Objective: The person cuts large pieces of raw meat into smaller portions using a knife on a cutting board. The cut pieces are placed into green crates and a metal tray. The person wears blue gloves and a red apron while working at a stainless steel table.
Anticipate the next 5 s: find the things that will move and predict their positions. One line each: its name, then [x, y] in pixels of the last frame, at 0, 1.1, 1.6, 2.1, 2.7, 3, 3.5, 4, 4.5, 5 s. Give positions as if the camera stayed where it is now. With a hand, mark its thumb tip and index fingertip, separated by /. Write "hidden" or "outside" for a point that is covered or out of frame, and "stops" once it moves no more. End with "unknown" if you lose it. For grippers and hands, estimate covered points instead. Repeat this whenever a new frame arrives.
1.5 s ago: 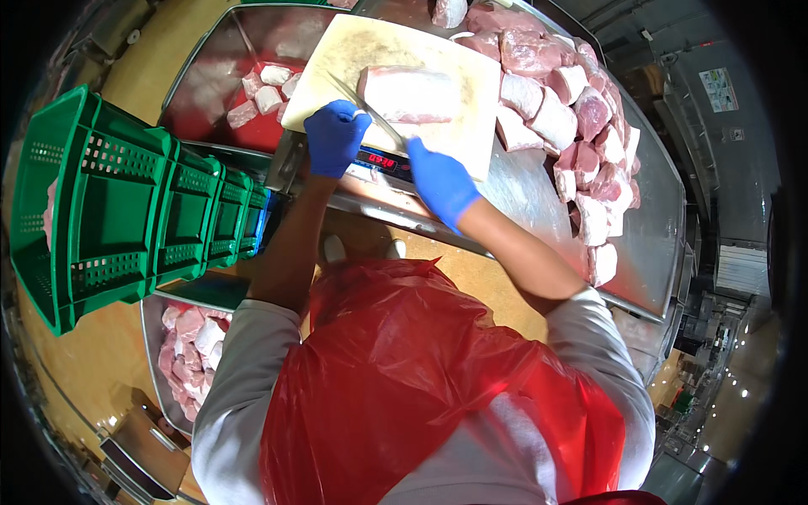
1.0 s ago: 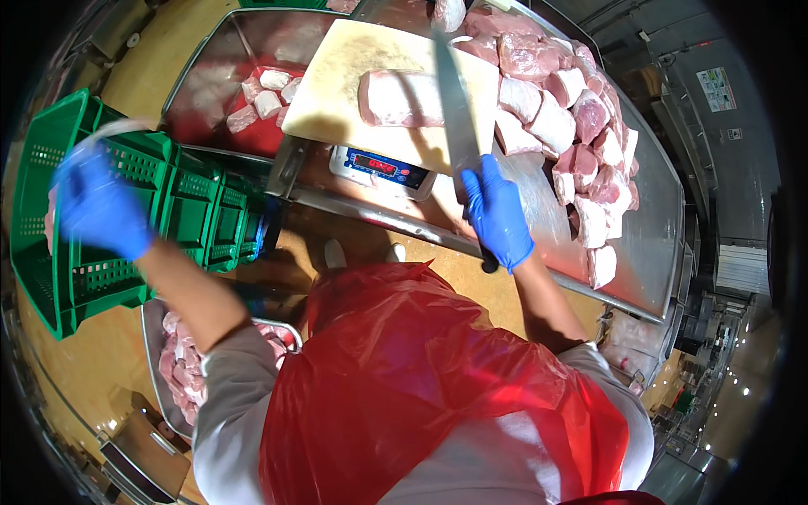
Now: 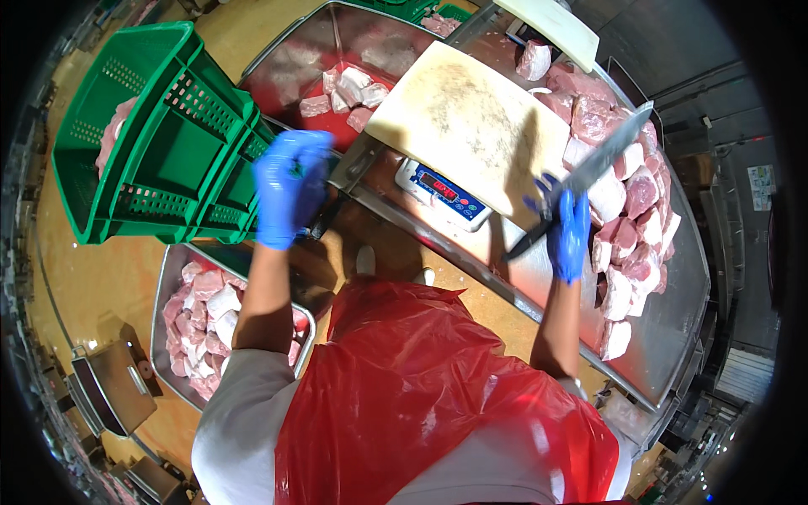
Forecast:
large black-handled knife: [581, 179] [550, 373] [570, 327] [523, 187] [484, 195] [477, 162] [502, 207] [572, 224] [562, 201] [444, 121]
wide fat-capped pork piece: [607, 196] [589, 191] [558, 173] [473, 127] [473, 127] [473, 127] [473, 127] [473, 127] [484, 139] [474, 133]
left hand: [315, 150]/[324, 138] [576, 193]/[592, 171] [554, 170]/[544, 161] [418, 165]/[418, 147] [437, 162]/[434, 159] [423, 160]/[415, 162] [371, 124]/[364, 125] [229, 58]/[222, 40] [455, 155]/[492, 111] [452, 159]/[444, 162]
right hand: [569, 192]/[563, 173] [541, 373]/[539, 368] [562, 328]/[560, 322] [521, 218]/[524, 216] [511, 231]/[511, 221] [503, 218]/[504, 202] [534, 251]/[536, 239] [551, 237]/[557, 224] [541, 223]/[543, 224] [466, 159]/[469, 147]

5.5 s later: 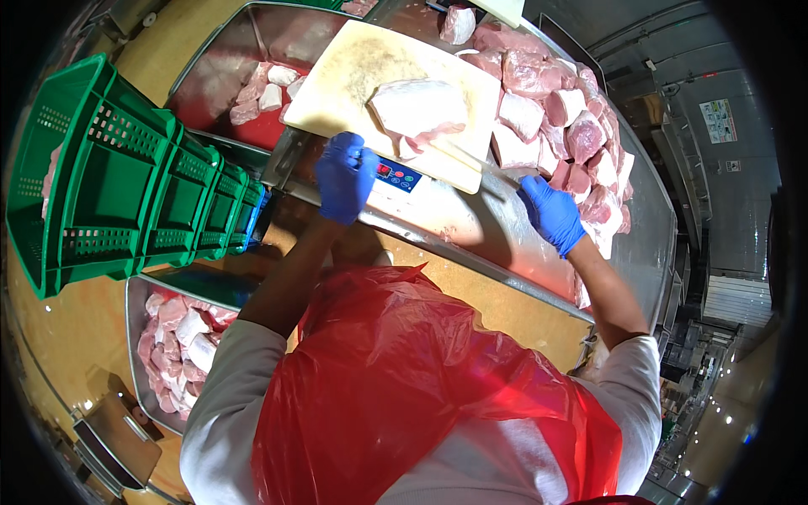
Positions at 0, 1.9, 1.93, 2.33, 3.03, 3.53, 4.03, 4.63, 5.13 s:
large black-handled knife: [486, 170] [432, 140] [426, 128] [401, 158] [449, 104] [511, 155] [513, 203] [447, 118] [407, 135]
small meat trimming: hidden [376, 105] [378, 106] [374, 113] [97, 114] hidden hidden hidden hidden
left hand: [371, 149]/[365, 143] [382, 109]/[374, 99] [382, 111]/[373, 103] [372, 118]/[365, 116] [102, 124]/[99, 115] [402, 118]/[414, 65] [381, 153]/[398, 148] [359, 121]/[358, 105] [376, 139]/[370, 146]
right hand: [525, 195]/[525, 187] [432, 184]/[440, 172] [425, 171]/[432, 159] [412, 192]/[419, 177] [441, 123]/[456, 117] [503, 166]/[506, 163] [501, 226]/[505, 227] [453, 150]/[460, 144] [446, 163]/[443, 149]

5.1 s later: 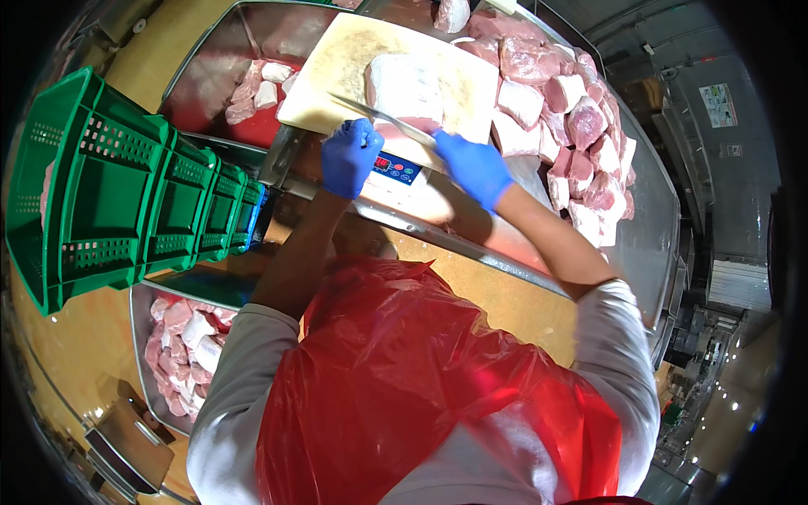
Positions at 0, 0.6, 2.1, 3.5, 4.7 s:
large black-handled knife: [404, 128] [398, 99] [430, 152] [369, 79] [521, 132]
left hand: [373, 133]/[366, 140] [399, 152]/[402, 138] [397, 52]/[411, 40] [369, 122]/[357, 122] [422, 103]/[416, 50]
right hand: [446, 154]/[442, 140] [435, 134]/[434, 123] [464, 192]/[465, 175] [397, 113]/[402, 103] [510, 167]/[515, 166]

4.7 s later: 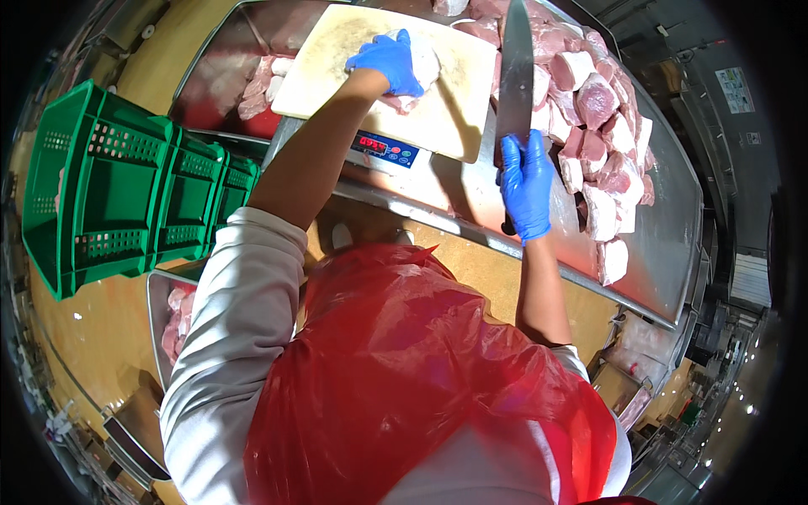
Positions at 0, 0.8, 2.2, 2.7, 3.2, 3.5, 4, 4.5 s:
large black-handled knife: [514, 107] [348, 65] [429, 123] [524, 145] [519, 153] [417, 114] [428, 178] [364, 69]
wide fat-capped pork piece: [407, 69] [393, 69] [393, 69] [393, 69] [409, 86] [390, 86] stops
left hand: [413, 86]/[404, 34] [372, 105]/[364, 110] [289, 115]/[285, 117] [96, 61]/[86, 45] [388, 76]/[385, 58] [359, 113]/[363, 100] [273, 143]/[272, 129] [363, 103]/[359, 102]
right hand: [503, 144]/[511, 144] [381, 96]/[386, 83] [471, 149]/[465, 139] [515, 168]/[517, 172] [509, 182]/[514, 184] [429, 155]/[438, 151] [455, 212]/[461, 202] [386, 111]/[393, 102]

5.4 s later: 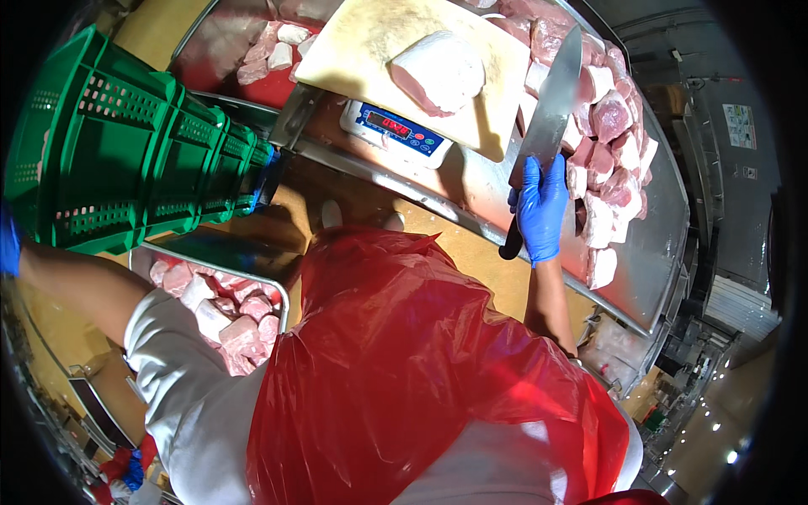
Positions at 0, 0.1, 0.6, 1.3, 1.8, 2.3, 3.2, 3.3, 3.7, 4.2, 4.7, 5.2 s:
large black-handled knife: [544, 136] [548, 142] [495, 89] [554, 163] [553, 300] [554, 291] [506, 117] [456, 84] [434, 106] [431, 75] [513, 164] [564, 150]
wide fat-capped pork piece: [437, 73] [437, 73] [444, 74] [261, 3] hidden hidden hidden hidden hidden hidden hidden hidden
thick fat-capped pork piece: [537, 78] [537, 78] [537, 78] [537, 78] [543, 88] [559, 109] [443, 66] stops
pink meat slice: hidden hidden hidden hidden hidden hidden hidden hidden [408, 98] [413, 104] [294, 74] hidden
right hand: [528, 161]/[528, 165] [532, 162]/[531, 165] [501, 83]/[493, 78] [546, 174]/[537, 161] [543, 300]/[541, 294] [548, 293]/[544, 288] [505, 152]/[510, 148] [472, 124]/[480, 118] [474, 140]/[472, 127] [469, 125]/[473, 115] [545, 193]/[543, 177] [539, 165]/[543, 151]

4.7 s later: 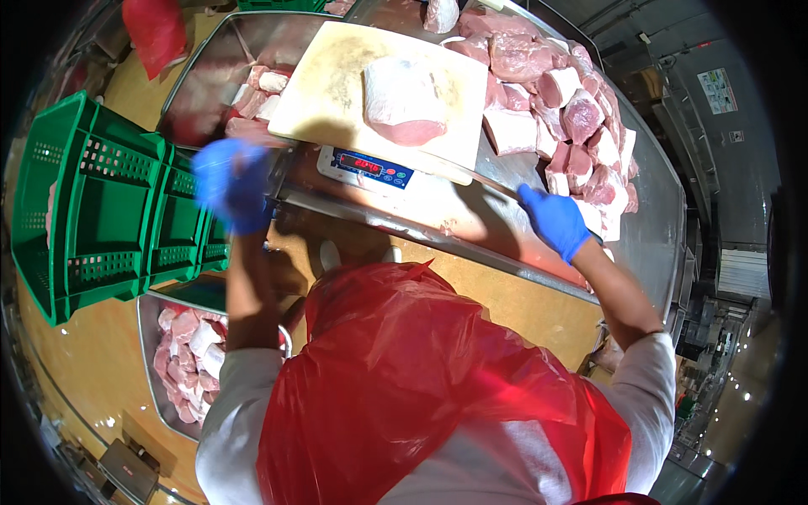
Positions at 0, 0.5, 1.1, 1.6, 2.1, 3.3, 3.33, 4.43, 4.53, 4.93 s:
large black-handled knife: [486, 182] [531, 157] [426, 151] [424, 135] [506, 146] [540, 163] [541, 167] [499, 124] [498, 132] [439, 138]
thick fat-capped pork piece: [404, 100] [404, 100] [404, 100] [394, 108] [397, 98] [391, 98] [391, 98] [378, 98] [372, 97] [361, 97]
left hand: [244, 143]/[248, 141] [295, 73]/[287, 45] [359, 41]/[365, 29] [396, 98]/[407, 93] [406, 151]/[411, 135] [25, 227]/[14, 224] unknown
right hand: [522, 205]/[519, 189] [508, 179]/[511, 164] [463, 184]/[463, 169] [456, 152]/[451, 137] [519, 179]/[525, 171] [535, 195]/[537, 190] [534, 194]/[534, 190] [496, 159]/[500, 155] [497, 165]/[502, 160] [453, 175]/[458, 170]

